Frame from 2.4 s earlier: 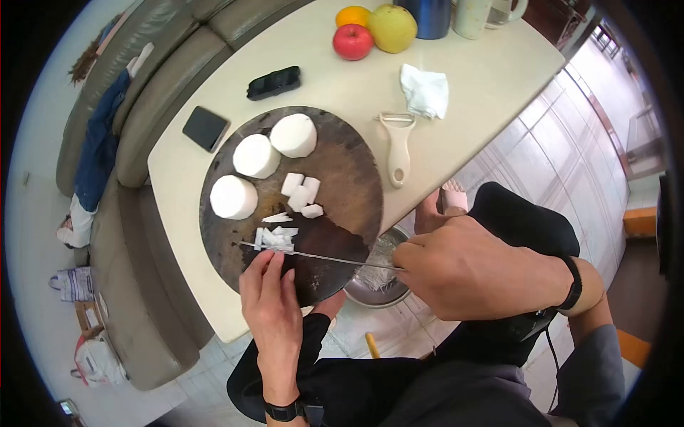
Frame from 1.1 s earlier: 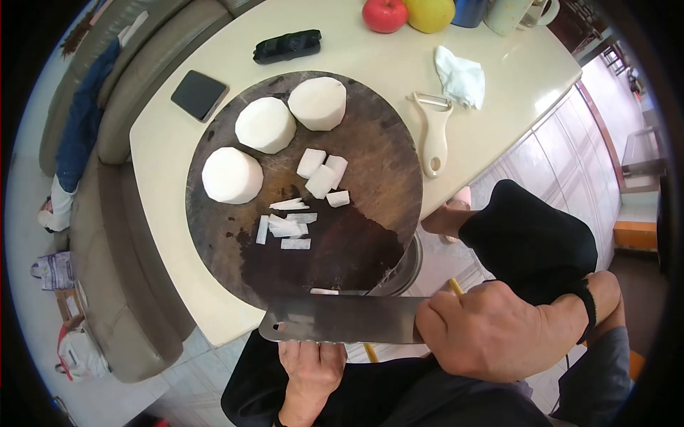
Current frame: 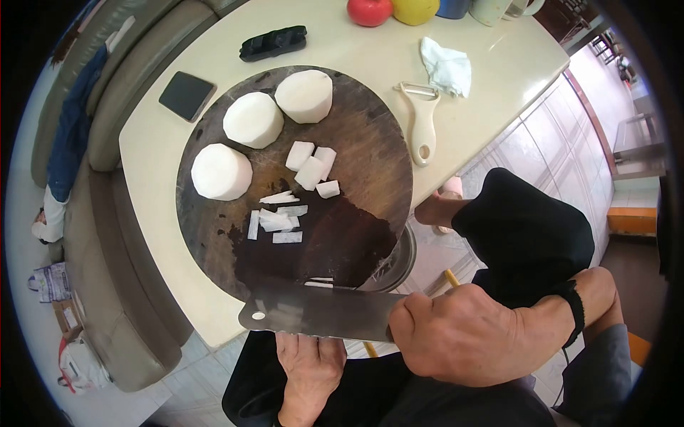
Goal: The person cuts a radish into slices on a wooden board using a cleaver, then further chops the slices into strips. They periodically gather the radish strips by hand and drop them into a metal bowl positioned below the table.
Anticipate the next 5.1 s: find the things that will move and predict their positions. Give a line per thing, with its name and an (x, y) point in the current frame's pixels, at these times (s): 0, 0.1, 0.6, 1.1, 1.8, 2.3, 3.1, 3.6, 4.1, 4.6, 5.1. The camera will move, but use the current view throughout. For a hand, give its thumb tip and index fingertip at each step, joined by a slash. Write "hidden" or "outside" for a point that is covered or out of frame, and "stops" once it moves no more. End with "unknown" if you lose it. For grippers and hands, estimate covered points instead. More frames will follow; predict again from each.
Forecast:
steel cleaver: (324, 313) (324, 313) (311, 308) (303, 310) (310, 312) (325, 314) (318, 300) (320, 313) (335, 272) (366, 273) (373, 287)
radish slices cut into strips: (318, 283) (319, 283) (319, 281) (319, 283) (321, 283) (321, 282) (322, 284) (322, 284) (325, 283) (338, 307) hidden
left hand: (326, 326)/(328, 304) (326, 326)/(328, 306) (328, 324)/(328, 303) (329, 326)/(328, 305) (330, 325)/(328, 308) (329, 324)/(327, 302) (324, 318)/(324, 305) (328, 319)/(326, 310) (325, 311)/(312, 277) (326, 313)/(329, 306) (375, 322)/(382, 313)
right hand: (424, 334)/(428, 321) (422, 334)/(425, 323) (411, 335)/(415, 325) (399, 332)/(406, 325) (405, 341)/(410, 328) (421, 337)/(426, 325) (412, 332)/(405, 326) (410, 340)/(404, 326) (437, 319)/(443, 306) (466, 313)/(473, 301) (470, 313)/(473, 302)

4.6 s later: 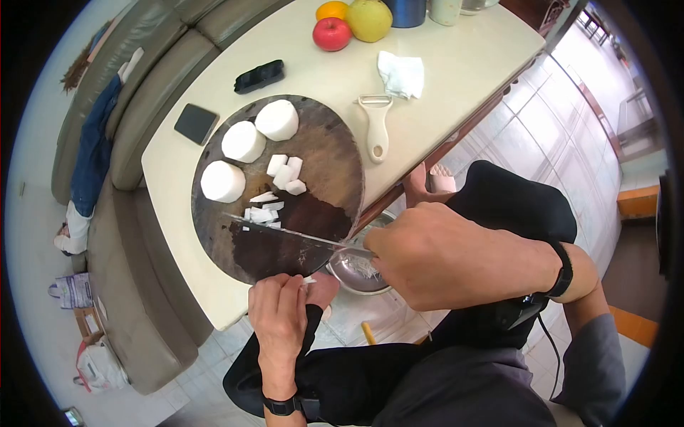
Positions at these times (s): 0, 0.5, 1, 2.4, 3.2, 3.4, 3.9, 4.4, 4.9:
steel cleaver: (305, 237) (305, 245) (320, 217) (310, 276) (296, 280) (297, 278) (293, 281) (288, 274) (302, 235)
thin radish slice: (273, 225) (273, 225) (271, 227) (303, 267) stops
left hand: (300, 287)/(299, 278) (343, 298)/(346, 287) (280, 252)/(274, 234) (312, 299)/(309, 280) (311, 301)/(309, 281) (312, 301)/(308, 282) (314, 301)/(310, 282) (308, 297)/(306, 282) (301, 282)/(295, 263)
right hand: (397, 274)/(406, 265) (403, 276)/(402, 265) (420, 259)/(420, 250) (395, 291)/(395, 275) (379, 295)/(381, 284) (376, 292)/(378, 280) (375, 296)/(378, 282) (369, 293)/(362, 276) (405, 266)/(402, 256)

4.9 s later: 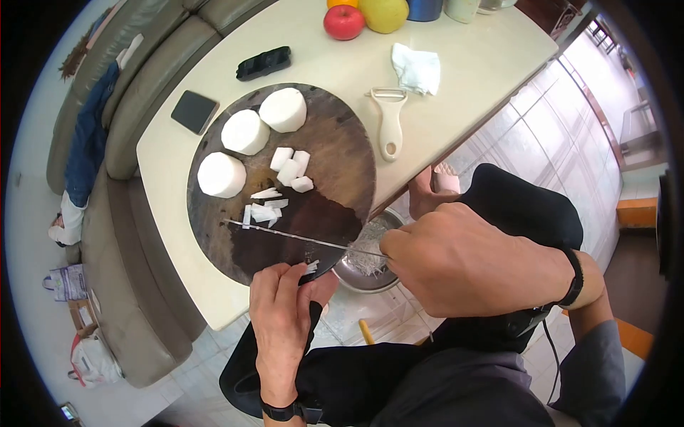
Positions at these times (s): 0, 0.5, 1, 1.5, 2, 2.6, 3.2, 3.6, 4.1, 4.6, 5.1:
steel cleaver: (312, 240) (323, 239) (330, 242) (333, 238) (336, 223) (327, 235) (325, 238) (328, 239) (334, 233) (334, 229) (333, 235)
thin radish slice: (311, 267) (320, 288) hidden hidden hidden hidden hidden hidden hidden hidden hidden
thin radish slice: hidden hidden hidden hidden hidden (300, 251) (304, 269) stops
left hand: (305, 286)/(300, 267) (313, 294)/(313, 286) (342, 302)/(354, 285) (349, 293)/(355, 283) (266, 233)/(259, 216) (305, 267)/(300, 255) (296, 280)/(297, 268) (278, 258)/(276, 252) (274, 263)/(274, 258) (279, 279)/(274, 262) (296, 282)/(297, 269)
right hand: (423, 277)/(421, 267) (430, 274)/(423, 269) (429, 275)/(429, 262) (435, 277)/(432, 259) (448, 260)/(444, 244) (436, 271)/(428, 254) (429, 269)/(422, 255) (430, 270)/(423, 256) (438, 265)/(433, 250) (441, 263)/(436, 247) (441, 269)/(433, 251)

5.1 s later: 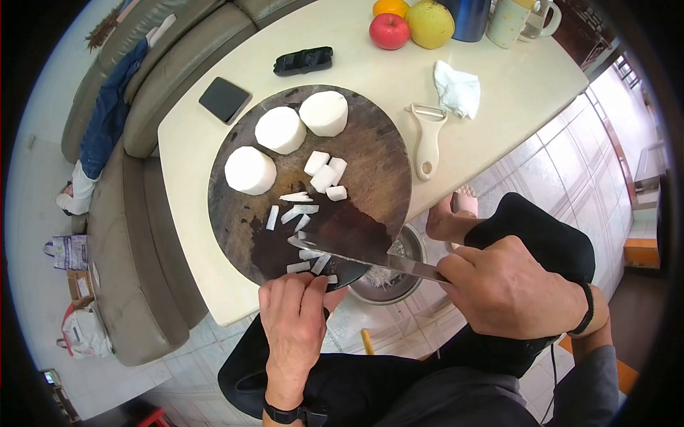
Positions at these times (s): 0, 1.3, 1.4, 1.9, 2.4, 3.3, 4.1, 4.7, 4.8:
steel cleaver: (366, 250) (366, 260) (365, 260) (370, 254) (374, 247) (379, 247) (382, 246) (387, 240) (387, 239)
thin radish slice: (330, 280) (305, 282) stops
thin radish slice: (321, 264) (321, 264) (321, 264) (321, 264) (321, 264) (321, 264) (325, 259) (336, 265) (338, 266)
left hand: (317, 291)/(322, 278) (292, 287)/(296, 268) (297, 288)/(300, 268) (296, 286)/(299, 271) (302, 255)/(305, 245) (294, 278)/(299, 268) (319, 276)/(317, 263) (324, 278)/(330, 267) (294, 273)/(299, 260)
right hand: (465, 295)/(461, 277) (459, 296)/(457, 284) (459, 296)/(457, 285) (451, 289)/(456, 281) (466, 289)/(468, 281) (474, 288)/(473, 276) (476, 286)/(475, 274) (482, 283)/(480, 270) (483, 282)/(481, 269)

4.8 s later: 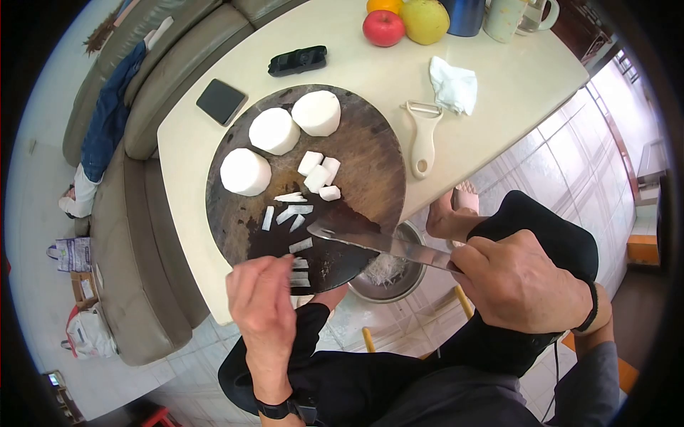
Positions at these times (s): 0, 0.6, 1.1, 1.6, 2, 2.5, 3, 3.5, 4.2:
steel cleaver: (379, 239) (382, 241) (384, 238) (395, 232) (398, 235) (398, 235) (399, 238) stops
thin radish slice: (300, 246) (300, 246) (305, 245) (307, 245) (308, 245) (335, 243) (347, 261) (342, 258) (345, 263)
left hand: (288, 273)/(292, 260) (339, 295)/(343, 274) (289, 259)/(290, 238) (313, 249)/(320, 240) (297, 255)/(299, 236) (324, 252)/(324, 241) (338, 278)/(344, 260) (335, 285)/(338, 263) (331, 280)/(343, 259)

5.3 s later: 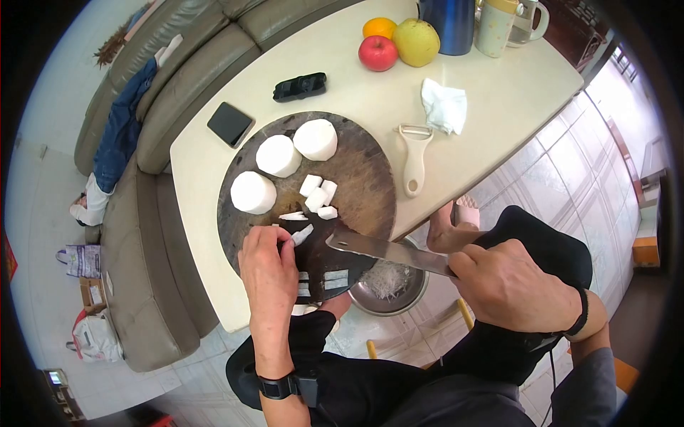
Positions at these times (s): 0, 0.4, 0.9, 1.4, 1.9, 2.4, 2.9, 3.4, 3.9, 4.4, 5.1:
steel cleaver: (389, 251) (390, 252) (390, 254) (390, 255) (392, 254) (357, 288) (365, 277) (340, 275) (334, 276) (342, 279) (343, 275)
thin radish slice: (336, 274) (336, 274) (336, 274) (336, 274) (336, 274) (340, 269) (345, 271) stops
thin radish slice: (289, 236) (311, 253) (341, 274) (340, 274) hidden hidden hidden hidden hidden hidden hidden
left hand: (285, 242)/(282, 235) (298, 264)/(301, 258) (329, 280)/(336, 268) (326, 282)/(335, 267) (344, 292)/(333, 265) (353, 305)/(348, 278) (354, 313)/(348, 293) (354, 308)/(349, 287) (354, 309)/(350, 291) (352, 309)/(348, 295) (353, 308)/(347, 289)
right hand: (472, 287)/(471, 275) (474, 286)/(472, 275) (469, 288)/(469, 274) (473, 291)/(472, 276) (474, 286)/(474, 272) (447, 304)/(444, 278) (449, 292)/(448, 267) (425, 294)/(426, 273) (417, 297)/(419, 279) (426, 296)/(426, 279) (433, 290)/(423, 272)

